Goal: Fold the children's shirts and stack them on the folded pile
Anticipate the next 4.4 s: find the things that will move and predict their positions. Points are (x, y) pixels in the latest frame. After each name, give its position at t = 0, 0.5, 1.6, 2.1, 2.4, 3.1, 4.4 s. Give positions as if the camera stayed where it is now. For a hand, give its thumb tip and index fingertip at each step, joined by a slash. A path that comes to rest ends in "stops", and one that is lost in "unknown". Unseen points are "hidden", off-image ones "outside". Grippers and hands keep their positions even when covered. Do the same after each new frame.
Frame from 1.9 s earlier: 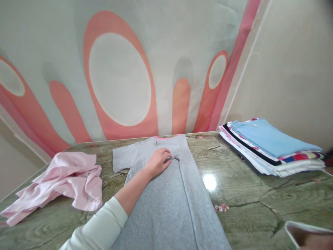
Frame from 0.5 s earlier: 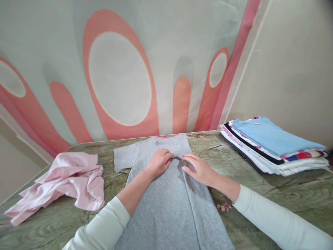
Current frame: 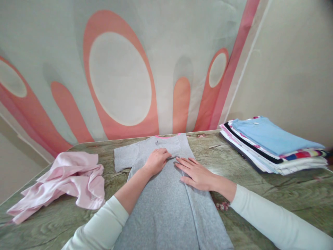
left hand: (166, 159)/(172, 158) (166, 159)/(171, 159) (157, 146)/(156, 140) (160, 138)/(159, 140) (161, 140)/(163, 137) (176, 151)/(178, 144) (176, 152)/(174, 145)

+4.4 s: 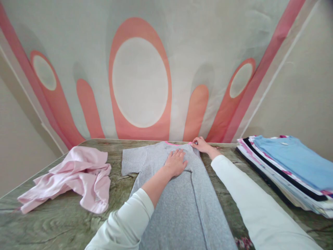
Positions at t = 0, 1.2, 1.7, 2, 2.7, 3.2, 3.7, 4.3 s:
gray children's T-shirt: (178, 193) (177, 193) (177, 193) (177, 194) (176, 195) (179, 190) (179, 182) (189, 192)
left hand: (187, 162)/(185, 154) (187, 162)/(181, 152) (187, 161)/(181, 151) (187, 161)/(181, 151) (188, 161)/(182, 151) (210, 173)/(209, 168) (205, 246)/(209, 219) (149, 213)/(152, 186)
right hand: (192, 145)/(193, 144) (201, 145)/(201, 139) (196, 154)/(199, 147) (189, 174)/(191, 161) (194, 174)/(194, 161) (199, 164)/(200, 153) (199, 163)/(202, 154) (207, 174)/(210, 162)

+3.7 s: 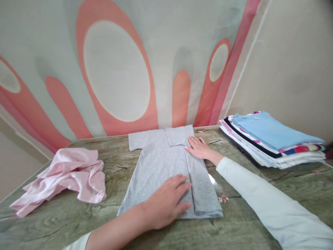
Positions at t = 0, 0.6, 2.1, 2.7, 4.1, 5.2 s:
gray children's T-shirt: (170, 167) (178, 172) (177, 175) (174, 175) (190, 174) (194, 178)
left hand: (189, 207)/(192, 188) (142, 194)/(143, 172) (134, 203)/(142, 199) (135, 198)/(141, 201) (187, 212)/(192, 186) (191, 202)/(191, 181)
right hand: (186, 147)/(189, 139) (194, 155)/(196, 145) (154, 139)/(155, 139) (136, 143)/(142, 137) (191, 138)/(189, 135) unknown

